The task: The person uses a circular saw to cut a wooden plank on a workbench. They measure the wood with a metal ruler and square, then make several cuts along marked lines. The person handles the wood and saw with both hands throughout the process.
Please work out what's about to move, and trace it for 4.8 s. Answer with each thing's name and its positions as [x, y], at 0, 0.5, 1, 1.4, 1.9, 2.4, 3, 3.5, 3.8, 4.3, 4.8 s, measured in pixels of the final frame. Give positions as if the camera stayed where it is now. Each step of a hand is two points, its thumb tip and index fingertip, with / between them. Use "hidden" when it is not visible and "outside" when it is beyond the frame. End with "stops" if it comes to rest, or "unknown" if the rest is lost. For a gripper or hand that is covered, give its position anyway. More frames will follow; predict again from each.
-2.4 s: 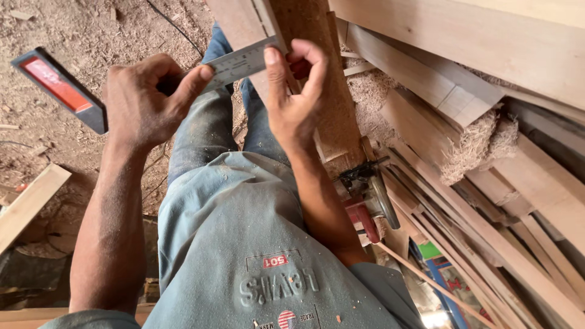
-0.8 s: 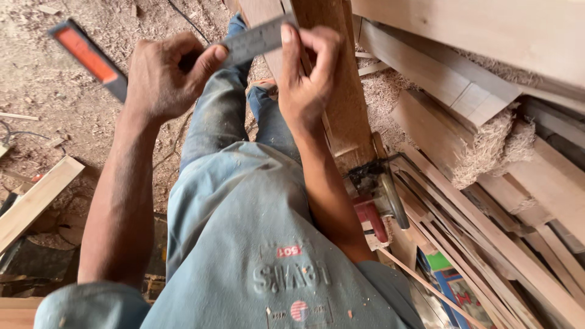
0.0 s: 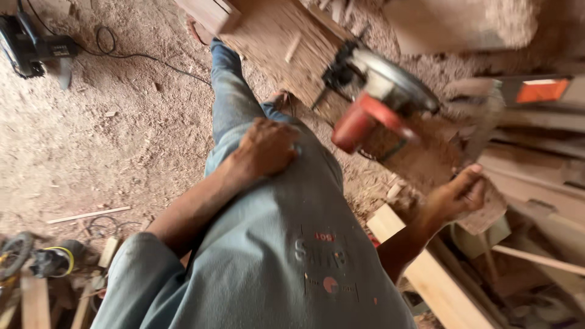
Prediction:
metal try square with orange handle: [491, 117] [409, 115] [434, 74] [290, 43] outside outside outside outside outside outside outside
pale wooden plank with marked lines: [208, 11] [208, 11] outside outside outside outside outside outside outside outside outside
left hand: [307, 149]/[301, 131] [235, 16]/[188, 10] [169, 47]/[84, 23] outside outside outside outside outside outside outside outside
right hand: [474, 170]/[457, 172] [380, 173]/[377, 162] [361, 92]/[363, 75] outside outside outside outside outside outside outside outside

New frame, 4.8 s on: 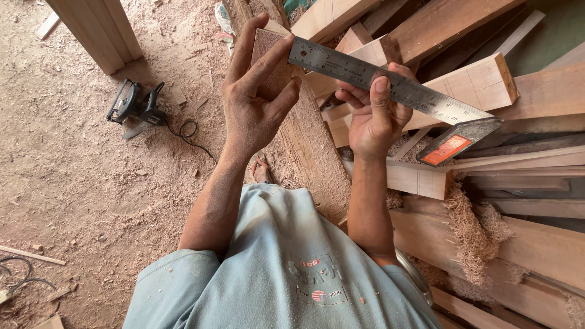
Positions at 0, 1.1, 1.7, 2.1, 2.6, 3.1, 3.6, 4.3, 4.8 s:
metal try square with orange handle: [409, 94] [406, 89] [481, 234] outside outside outside stops
circular saw with red handle: [414, 276] [414, 276] [414, 276] [414, 276] [414, 276] [427, 272] [459, 280] [442, 278] [444, 280]
pale wooden plank with marked lines: [271, 53] [275, 48] [311, 94] [321, 103] [337, 94] stops
left hand: [289, 87]/[290, 45] [289, 84]/[289, 40] [320, 167]/[288, 121] [335, 164]/[306, 136] [313, 174]/[307, 171] [353, 220]/[347, 213] [353, 215]/[357, 206] [345, 208]/[329, 205] [345, 207]/[337, 210]
right hand: [384, 82]/[393, 62] [384, 79]/[394, 58] [448, 222]/[456, 219] outside outside [380, 265]/[384, 246] [373, 272]/[390, 257] stops

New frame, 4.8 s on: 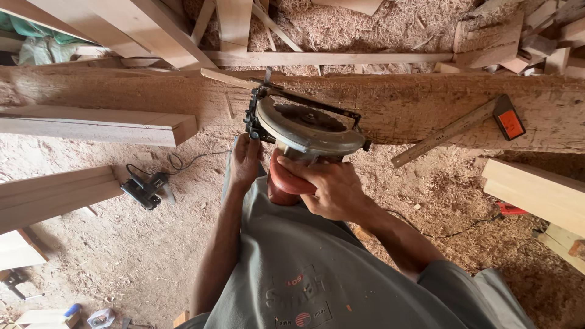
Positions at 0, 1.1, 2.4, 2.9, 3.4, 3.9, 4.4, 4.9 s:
circular saw with red handle: [306, 135] [304, 140] [305, 145] [296, 145] [280, 151] [233, 161] [222, 161] [226, 159]
left hand: [255, 135]/[259, 145] [253, 139]/[255, 143] [266, 131]/[254, 138] [253, 134]/[253, 135] [253, 120]/[247, 134] [222, 151]/[202, 153] [206, 159]/[195, 144] [194, 158]/[190, 146]
right hand: [301, 186]/[280, 156] [301, 189]/[280, 158] [296, 189]/[278, 156] [296, 189]/[277, 158] [287, 187]/[263, 162] [261, 202]/[233, 177] [238, 219]/[223, 200] [237, 224]/[224, 200]

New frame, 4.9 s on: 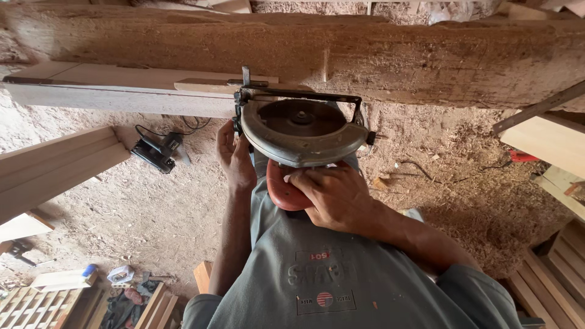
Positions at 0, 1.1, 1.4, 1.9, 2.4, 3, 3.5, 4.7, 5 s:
circular saw with red handle: [302, 139] [294, 137] [293, 135] [291, 136] [285, 136] [266, 134] [238, 130] [192, 125] [184, 126]
left hand: [244, 132]/[237, 119] [237, 132]/[229, 120] [236, 130]/[228, 117] [234, 129]/[226, 117] [228, 127]/[219, 114] [215, 126]/[205, 113] [188, 125]/[176, 112] [143, 110]/[132, 92] [136, 111]/[126, 96]
right hand: [304, 202]/[291, 178] [300, 194]/[289, 177] [301, 194]/[288, 177] [296, 191]/[283, 175] [289, 191]/[276, 174] [271, 192]/[262, 173] [248, 191]/[233, 171] [207, 180]/[194, 163] [190, 180]/[178, 161]

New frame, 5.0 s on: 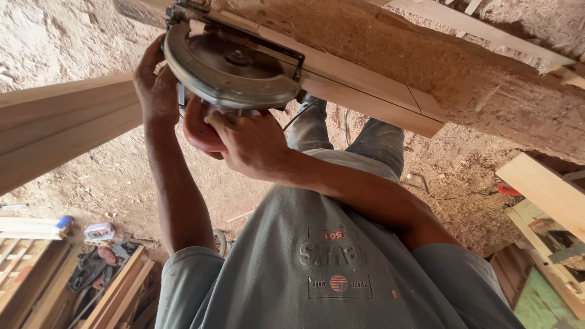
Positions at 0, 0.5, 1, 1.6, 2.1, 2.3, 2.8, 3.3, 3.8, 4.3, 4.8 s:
metal try square with orange handle: [574, 175] [574, 175] [574, 175] [574, 175] [574, 175] [574, 175] outside outside outside [178, 113] [132, 63]
circular saw with red handle: [230, 80] [162, 56] [304, 99] [462, 70] [445, 61] [440, 62] [440, 82] [477, 60] stops
pale wooden plank with marked lines: [324, 75] [324, 75] [324, 75] [324, 75] [324, 75] [324, 75] [324, 75] [190, 115] [175, 146] [161, 149] [170, 136]
left hand: [176, 52]/[168, 33] [112, 35]/[112, 28] [216, 126]/[217, 112] [280, 126]/[272, 110] [442, 107]/[479, 84] [444, 89]/[464, 74] [416, 113]/[423, 77] [255, 99]/[233, 108] [256, 139]/[239, 127] [232, 150]/[231, 128] [244, 137]/[231, 128]
right hand: [219, 140]/[214, 117] [143, 127]/[123, 89] [299, 183]/[287, 168] [433, 164]/[428, 140] [432, 154]/[419, 140] [440, 152]/[435, 132] outside outside outside [150, 124]/[147, 109] [145, 105]/[147, 93]

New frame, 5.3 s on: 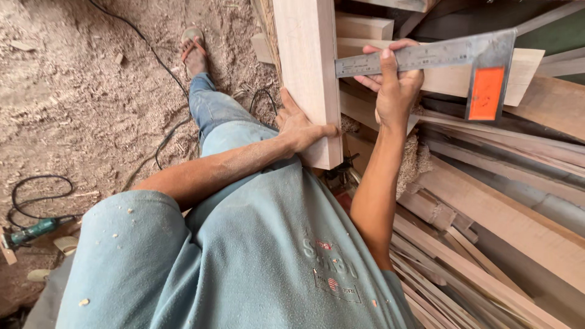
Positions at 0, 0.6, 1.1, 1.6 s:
metal try square with orange handle: [437, 55] [433, 54] [430, 61] [489, 259]
pale wooden plank with marked lines: [308, 69] [309, 71] [304, 74] [328, 68]
left hand: [336, 133]/[276, 92] [335, 134]/[277, 92] [330, 136]/[271, 93] [310, 104]/[305, 79]
right hand: [387, 48]/[388, 45] [389, 48]/[392, 45] [383, 55]/[384, 49] [495, 249]/[488, 245]

